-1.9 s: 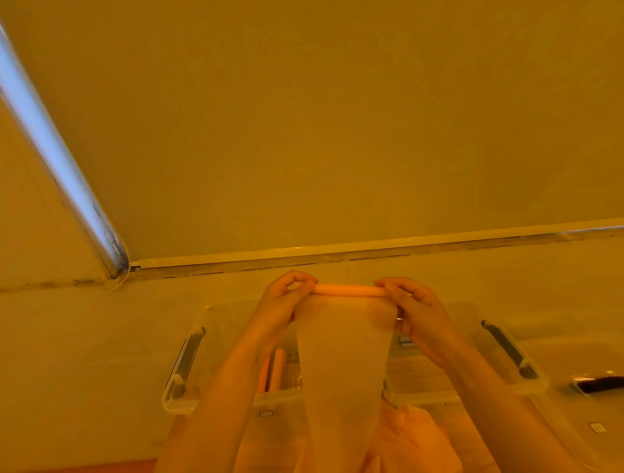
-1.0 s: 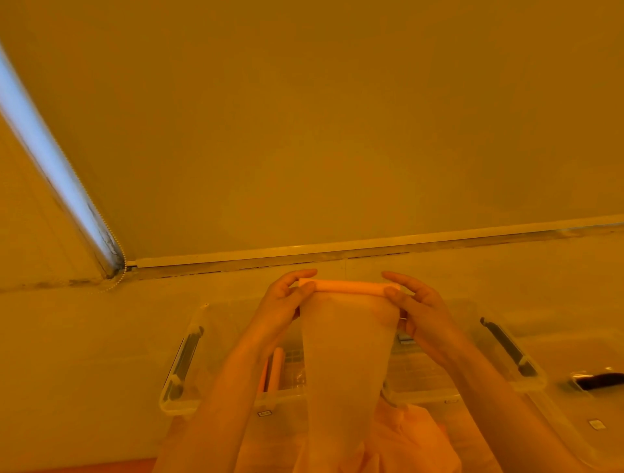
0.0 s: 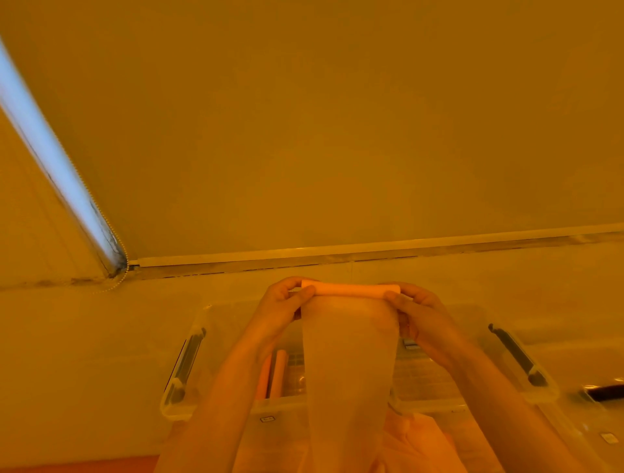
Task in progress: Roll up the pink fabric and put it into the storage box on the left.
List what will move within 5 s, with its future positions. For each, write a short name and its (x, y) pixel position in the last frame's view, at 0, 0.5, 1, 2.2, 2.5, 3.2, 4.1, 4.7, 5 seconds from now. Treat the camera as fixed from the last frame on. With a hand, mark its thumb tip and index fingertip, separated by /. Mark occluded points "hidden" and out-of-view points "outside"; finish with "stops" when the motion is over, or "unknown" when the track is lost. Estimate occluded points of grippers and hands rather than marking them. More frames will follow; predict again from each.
pink fabric strip: (350, 293) (351, 293) (354, 296) (351, 296) (353, 297) (352, 306) (354, 301) (354, 307) (355, 306)
left hand: (313, 287)/(320, 281) (313, 286)/(318, 275) (314, 297)/(320, 285) (312, 294)/(319, 287) (315, 296)/(321, 283) (317, 299)/(326, 290) (316, 304)/(323, 289) stops
right hand: (387, 294)/(375, 285) (388, 292)/(381, 280) (392, 297)/(381, 288) (388, 298)/(379, 293) (387, 302)/(379, 290) (387, 304)/(379, 296) (388, 301)/(379, 299) (386, 309)/(378, 301) (387, 308)/(381, 301)

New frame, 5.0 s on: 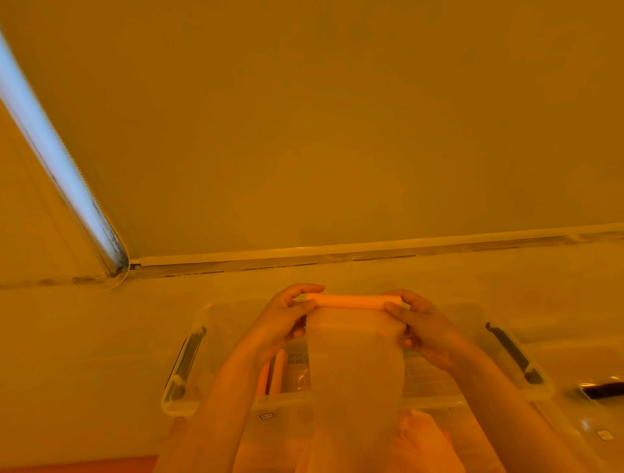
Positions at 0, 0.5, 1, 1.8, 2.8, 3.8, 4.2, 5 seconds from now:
pink fabric strip: (353, 303) (355, 302) (354, 307) (349, 305) (354, 319) (355, 320) (356, 317) (365, 273)
left hand: (316, 302)/(325, 289) (320, 304)/(325, 299) (318, 296)/(326, 293) (314, 300)/(318, 303) (318, 316)/(321, 315) (316, 314)/(321, 310) (321, 318)/(327, 306) (325, 275)/(331, 264)
right hand: (384, 305)/(378, 298) (386, 309)/(376, 301) (383, 308)/(375, 299) (380, 303)/(372, 304) (384, 325)/(376, 319) (387, 324)/(378, 321) (390, 323)/(382, 313) (399, 276)/(391, 270)

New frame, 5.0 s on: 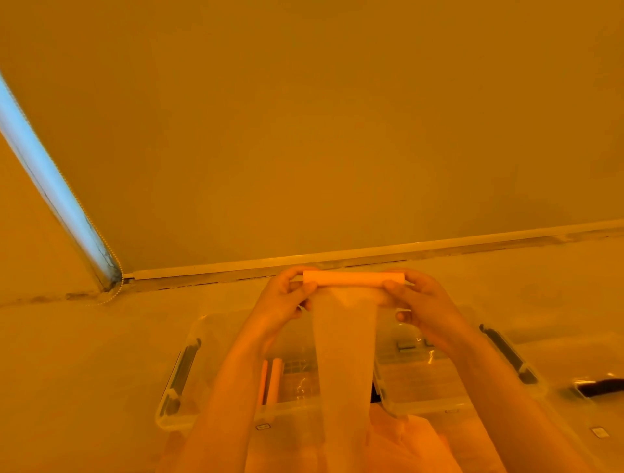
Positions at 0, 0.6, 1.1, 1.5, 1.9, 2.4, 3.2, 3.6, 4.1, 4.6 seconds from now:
pink fabric strip: (353, 280) (395, 275) (445, 299) (453, 328) (458, 335) (456, 348) (444, 353) (443, 358) (450, 360) (440, 357)
left hand: (314, 283)/(320, 272) (352, 265)/(362, 267) (408, 303)/(407, 293) (410, 319)/(421, 319) (420, 344)/(422, 333) (413, 342)/(421, 343) (408, 357)/(411, 340) (400, 355)/(402, 344) (409, 360)/(417, 353) (394, 361)/(401, 346)
right hand: (385, 281)/(378, 275) (431, 262)/(421, 265) (482, 295)/(469, 288) (485, 308)/(477, 308) (491, 330)/(482, 323) (491, 332)/(483, 328) (476, 351)/(464, 339) (477, 343)/(467, 334) (483, 349)/(471, 346) (475, 353)/(465, 344)

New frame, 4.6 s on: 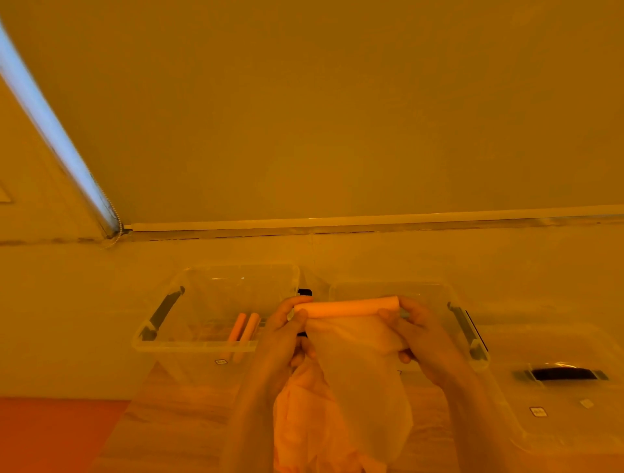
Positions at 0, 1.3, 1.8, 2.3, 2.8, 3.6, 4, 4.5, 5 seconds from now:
pink fabric strip: (347, 309) (343, 311) (339, 320) (343, 311) (347, 314) (344, 310) (344, 306) (349, 307) (350, 310)
left hand: (304, 308)/(314, 296) (301, 298)/(306, 303) (297, 302)/(305, 304) (306, 311)/(305, 300) (312, 311)/(319, 302) (311, 293)/(312, 298) (304, 294)/(303, 291) (317, 296)/(320, 304) (313, 298)/(325, 290)
right hand: (381, 309)/(375, 301) (380, 313)/(370, 305) (374, 305)/(368, 304) (375, 313)/(370, 302) (377, 308)/(373, 300) (369, 304)/(372, 308) (373, 296)/(371, 305) (369, 299)/(369, 305) (374, 306)/(370, 303)

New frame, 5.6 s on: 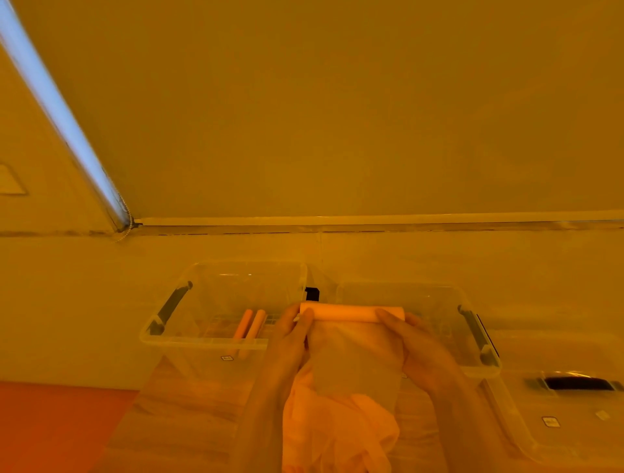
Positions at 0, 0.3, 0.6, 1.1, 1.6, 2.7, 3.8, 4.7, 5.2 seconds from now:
pink fabric strip: (351, 314) (347, 321) (349, 320) (345, 324) (346, 322) (348, 327) (346, 320) (341, 327) (343, 328)
left hand: (310, 306)/(315, 300) (309, 313)/(313, 295) (302, 307)/(315, 303) (304, 310)/(303, 298) (302, 316)/(311, 307) (304, 313)/(309, 309) (303, 327)/(308, 315) (304, 319)/(310, 313) (303, 313)/(312, 312)
right hand: (376, 316)/(370, 309) (372, 318)/(369, 318) (371, 324)/(364, 317) (375, 322)/(368, 322) (373, 325)/(370, 319) (383, 316)/(377, 316) (380, 328)/(373, 315) (375, 332)/(371, 327) (378, 314)/(372, 316)

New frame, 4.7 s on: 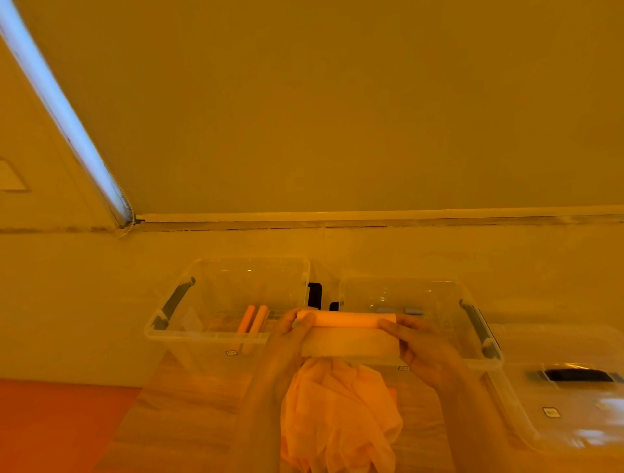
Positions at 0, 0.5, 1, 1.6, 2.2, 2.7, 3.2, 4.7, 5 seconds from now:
pink fabric strip: (347, 320) (349, 321) (352, 315) (333, 300) (259, 270) (262, 303) (264, 329) stops
left hand: (310, 312)/(316, 307) (309, 306)/(318, 306) (323, 327)/(324, 309) (310, 318)/(313, 300) (251, 286)/(253, 279) unknown
right hand: (381, 325)/(376, 320) (383, 307)/(377, 309) (384, 319)/(381, 303) (353, 288)/(356, 280) (263, 261)/(275, 249) unknown

